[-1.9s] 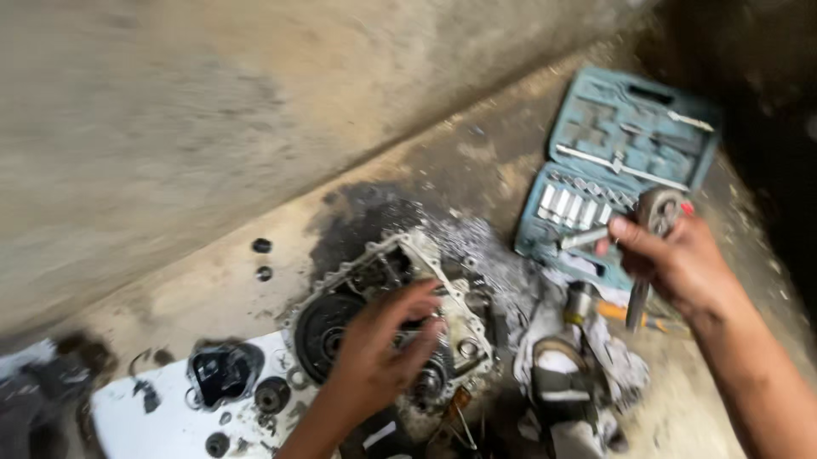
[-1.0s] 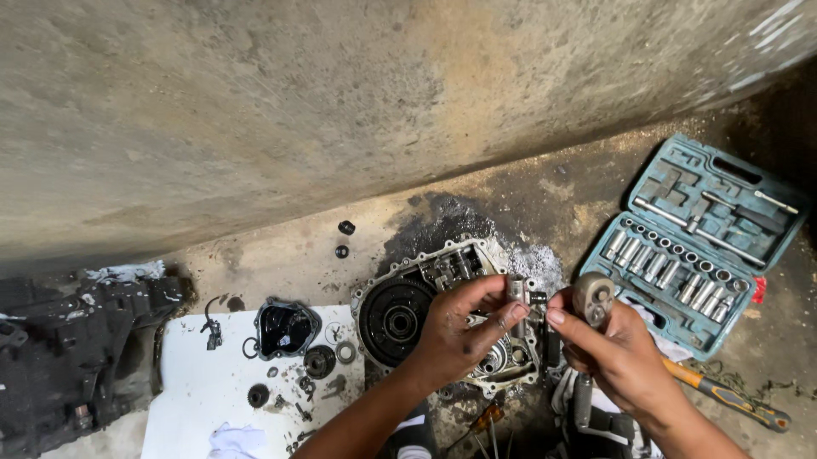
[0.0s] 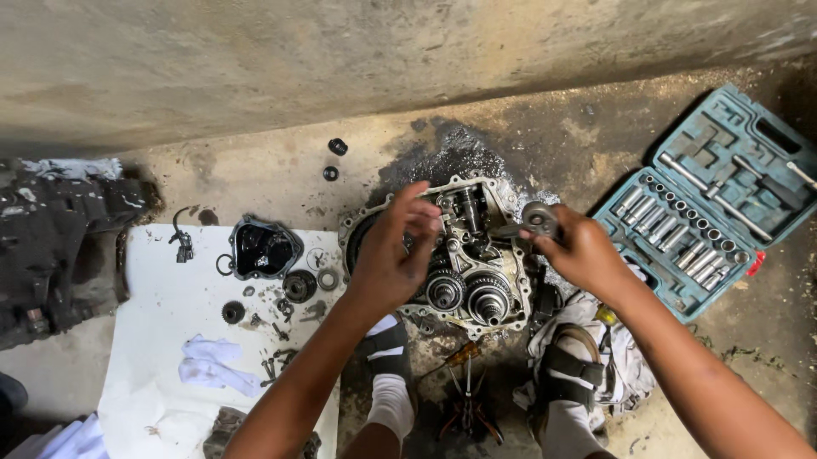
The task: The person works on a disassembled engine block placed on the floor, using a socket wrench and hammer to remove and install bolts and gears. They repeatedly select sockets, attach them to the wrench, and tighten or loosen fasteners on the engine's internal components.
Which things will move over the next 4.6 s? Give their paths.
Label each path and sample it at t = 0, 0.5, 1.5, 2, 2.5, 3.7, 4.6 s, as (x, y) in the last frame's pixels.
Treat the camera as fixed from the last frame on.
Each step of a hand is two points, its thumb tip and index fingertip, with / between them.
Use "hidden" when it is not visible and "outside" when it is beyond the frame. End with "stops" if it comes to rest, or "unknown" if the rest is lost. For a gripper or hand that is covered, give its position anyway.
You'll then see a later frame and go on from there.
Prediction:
ratchet wrench: (562, 240) (529, 218) (533, 228) (664, 245) (703, 280) (731, 284) (629, 290)
deep chrome socket: (507, 232) (489, 217) (575, 219) (620, 220) (680, 264) hidden hidden
deep chrome socket: (701, 263) (701, 263) (701, 263) hidden hidden (712, 271) (603, 242)
left hand: (437, 225)/(424, 186) (427, 230)/(419, 199) (411, 242)/(406, 213) (400, 263)/(396, 236) (410, 269)/(409, 245) (396, 277)/(398, 257) (581, 297)/(580, 233)
right hand: (536, 240)/(535, 226) (505, 224)/(514, 219) (503, 231)/(491, 211) (629, 227)/(639, 222) (688, 253)/(704, 263) (703, 260)/(714, 254) (627, 237)/(622, 251)

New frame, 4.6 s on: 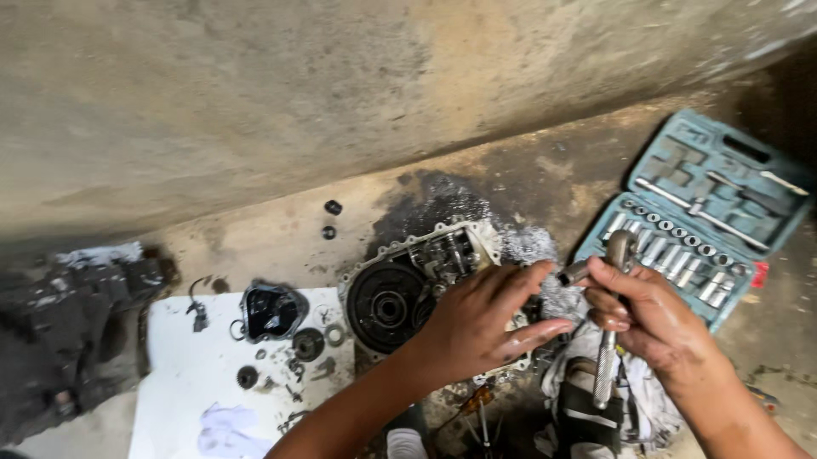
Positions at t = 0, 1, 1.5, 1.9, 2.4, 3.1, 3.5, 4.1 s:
ratchet wrench: (611, 316) (609, 320) (610, 327) (609, 334) (606, 335) (720, 354) (751, 310) (625, 405)
deep chrome socket: (574, 272) hidden hidden hidden hidden (450, 314) (431, 358) hidden
left hand: (553, 331)/(542, 269) (424, 262)/(424, 251) (423, 259)/(419, 254) (419, 263)/(413, 254) (431, 256)/(427, 238) (433, 296)/(447, 318) (428, 370)/(435, 376) outside
right hand: (599, 263)/(598, 278) (583, 282)/(581, 286) (579, 288)/(578, 294) (575, 293)/(577, 299) (609, 273)/(579, 301) (680, 314)/(698, 333) (709, 279)/(733, 291) (609, 411)/(622, 408)

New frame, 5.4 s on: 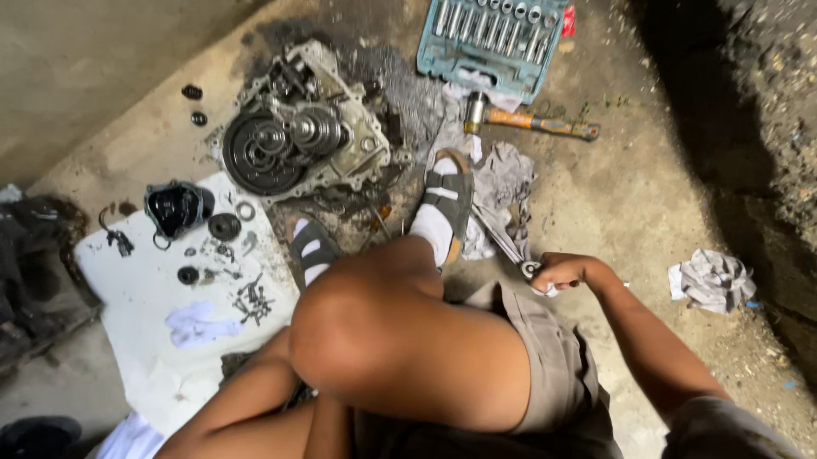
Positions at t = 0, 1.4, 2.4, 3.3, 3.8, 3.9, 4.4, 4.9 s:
ratchet wrench: (546, 274) hidden (470, 214) (461, 187) (468, 231) (464, 235) (489, 199) (441, 234)
steel extension bar: hidden (431, 137) (431, 137) (418, 152) (410, 205) (413, 215) (416, 212) (380, 235)
dirty grey rag: (500, 204) (433, 244) stops
left hand: (368, 271)/(358, 270) (322, 298)/(315, 298) (326, 351)/(318, 345) (374, 217)/(386, 228) (429, 231)/(419, 246) (435, 241)/(414, 255) (379, 263)/(368, 282) (374, 257)/(359, 262)
right hand: (524, 299)/(539, 300) (608, 98)/(618, 90) (450, 214)/(461, 209) (437, 180)/(447, 188) (427, 214)/(441, 217) (427, 214)/(445, 226) (470, 167)/(488, 169) (413, 224)/(422, 231)

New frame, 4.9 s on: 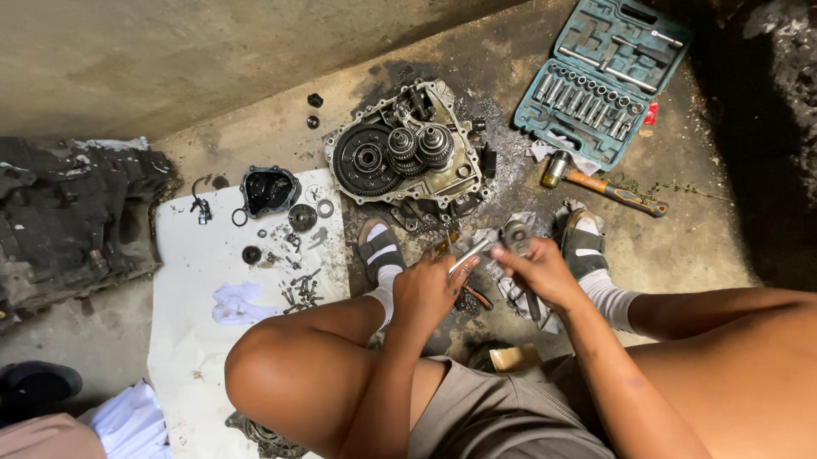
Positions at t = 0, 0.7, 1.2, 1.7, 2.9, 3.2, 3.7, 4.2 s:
ratchet wrench: (525, 268) (554, 283) (551, 312) (588, 273) (585, 292) (580, 288) (602, 265) (600, 312)
deep chrome socket: (462, 268) (437, 281) (434, 274) (431, 267) hidden hidden hidden (466, 312)
steel extension bar: (475, 252) (495, 259) (495, 275) (491, 265) (498, 266) (499, 269) (512, 277) (491, 259)
left hand: (473, 267)/(452, 272) (469, 267)/(443, 293) (480, 284)/(457, 291) (415, 234)/(448, 248) (467, 259)/(455, 276) (472, 260)/(459, 287) (481, 272)/(473, 316) (460, 251)/(466, 287)
right hand: (501, 253)/(505, 262) (569, 238)/(546, 275) (545, 262)/(554, 307) (549, 259)/(567, 274) (545, 243)/(559, 274) (540, 244)/(549, 264) (576, 271)/(567, 236) (588, 319)/(574, 286)

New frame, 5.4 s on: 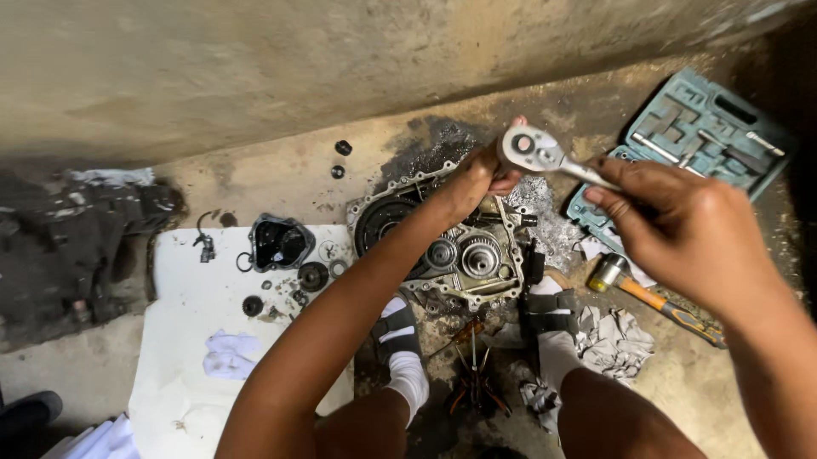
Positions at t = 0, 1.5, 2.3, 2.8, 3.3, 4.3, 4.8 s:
ratchet wrench: (581, 172) (511, 225) (502, 189) (740, 270) (722, 296) stops
steel extension bar: (502, 166) (474, 195) (463, 194) (456, 193) stops
sliding T-handle bar: (670, 154) (670, 154) (670, 154) (670, 154) (670, 154) (670, 154) (681, 171)
left hand: (511, 131)/(528, 171) (495, 168)/(497, 175) (457, 162)/(478, 178) (448, 163)/(439, 206) (443, 169)/(436, 211) stops
right hand: (601, 202)/(608, 172) (519, 243)/(520, 236) (482, 176)/(493, 211) (730, 257)/(744, 255) (729, 202)/(733, 199) (653, 150)/(670, 127) (687, 177)/(703, 152)

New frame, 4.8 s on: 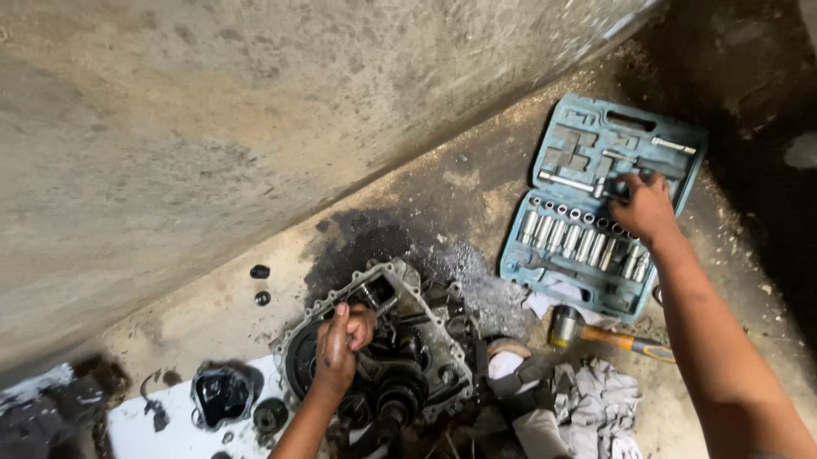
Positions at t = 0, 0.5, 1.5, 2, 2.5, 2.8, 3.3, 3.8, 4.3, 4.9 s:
steel extension bar: (364, 319) (370, 320) (366, 314) (368, 312) hidden hidden hidden hidden hidden (387, 273)
sliding T-handle bar: (600, 191) (602, 194) (641, 194) (599, 271) (567, 292) (517, 265) (481, 302) (471, 342) (479, 332) (377, 289)
left hand: (339, 305)/(346, 343) (332, 309)/(343, 349) (337, 295)/(348, 336) (342, 292)/(353, 328) (355, 281)/(365, 318) (362, 274)/(373, 313) (368, 280)/(381, 275) (363, 261)/(390, 294) (384, 245)/(399, 283) (349, 232)/(411, 265)
right hand: (607, 196)/(614, 166) (651, 219)/(650, 197) (649, 203)/(631, 208) (608, 276)/(584, 266) (581, 300)/(553, 313) (525, 274)/(507, 276) (486, 301)/(473, 288) (491, 321)/(477, 319) (491, 315)/(492, 324) (400, 290)/(408, 274)

